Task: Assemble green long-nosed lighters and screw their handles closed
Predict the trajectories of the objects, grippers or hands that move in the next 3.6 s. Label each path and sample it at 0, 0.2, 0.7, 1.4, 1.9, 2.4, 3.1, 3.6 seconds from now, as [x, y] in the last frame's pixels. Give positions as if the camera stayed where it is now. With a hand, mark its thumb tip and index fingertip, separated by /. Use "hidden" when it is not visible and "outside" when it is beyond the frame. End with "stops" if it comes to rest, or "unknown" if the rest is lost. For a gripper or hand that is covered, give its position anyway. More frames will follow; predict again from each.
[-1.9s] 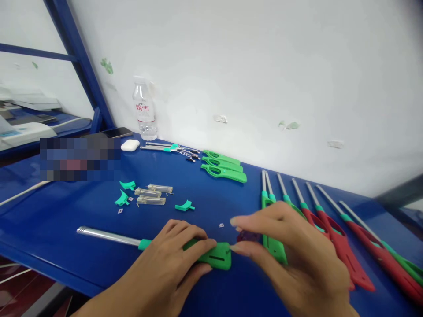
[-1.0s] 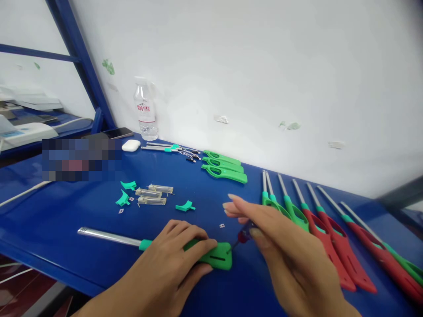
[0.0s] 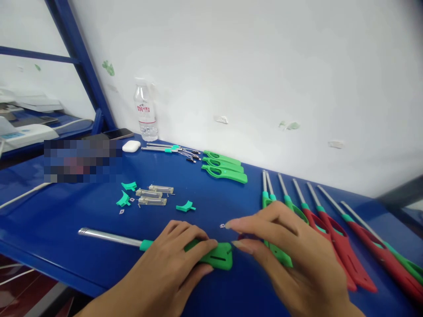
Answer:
green long-nosed lighter: [186, 249] [186, 249] [186, 249] [187, 249] [196, 263] [257, 229] [257, 210] [252, 214]
small purple-handled screwdriver: [243, 238] [244, 240] [253, 214] [230, 212] [222, 213] stops
left hand: [203, 258]/[221, 252] [203, 257]/[222, 251] [203, 256]/[222, 248] [200, 256]/[223, 246] [204, 265]/[236, 258] [275, 311]/[289, 303] [245, 232]/[253, 237] [163, 156]/[176, 163]
right hand: [240, 233]/[226, 224] [239, 238]/[229, 228] [260, 216]/[252, 214] [249, 231]/[224, 228] [276, 206]/[254, 195] [301, 185]/[281, 178] [283, 189]/[266, 186] [239, 183]/[235, 176]

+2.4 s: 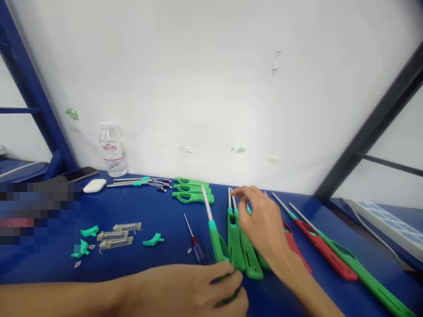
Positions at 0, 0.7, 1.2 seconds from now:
green long-nosed lighter: [219, 247] [221, 229] [217, 233]
left hand: outside/[244, 310] [211, 253]/[217, 256] [129, 194]/[142, 199]
right hand: [244, 200]/[232, 196] [235, 205]/[223, 206] [205, 206]/[202, 200]

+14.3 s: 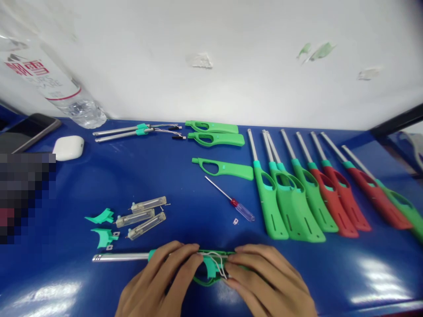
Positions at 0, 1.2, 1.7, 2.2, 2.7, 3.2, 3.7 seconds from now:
green open handle half-shell: [221, 264] [228, 264] [218, 267] [205, 270] stops
metal nozzle tube with teal collar and wires: [151, 256] hidden hidden [127, 277] stops
clear plastic fuel tank: [147, 226] [147, 226] [147, 226] [147, 226] [145, 230] [197, 216] [205, 212]

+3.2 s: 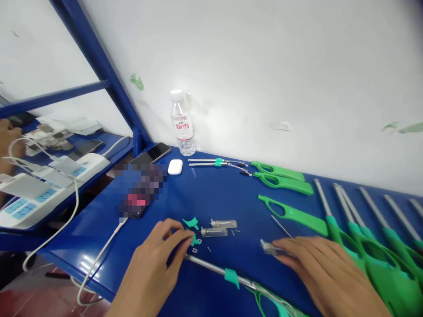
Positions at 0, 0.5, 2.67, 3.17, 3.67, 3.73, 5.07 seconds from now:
green open handle half-shell: [278, 306] [278, 306] [278, 306] [287, 313] outside outside outside
clear plastic fuel tank: [274, 249] [280, 248] hidden hidden [306, 309] [306, 309] outside
tiny metal clip: [194, 251] [194, 251] hidden hidden hidden hidden [329, 310]

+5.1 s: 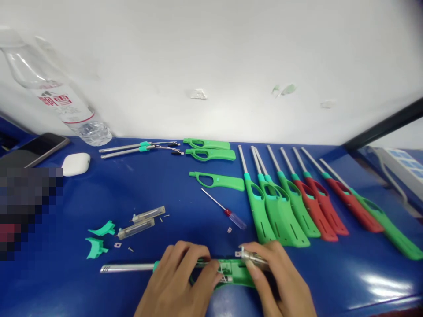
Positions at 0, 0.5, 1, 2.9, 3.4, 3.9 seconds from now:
green open handle half-shell: [230, 272] [230, 272] [226, 274] [223, 276] stops
clear plastic fuel tank: [254, 257] [248, 260] [242, 266] [237, 271] stops
right hand: [250, 263]/[243, 250] [246, 267]/[238, 251] [244, 271]/[233, 256] [242, 273]/[227, 261] stops

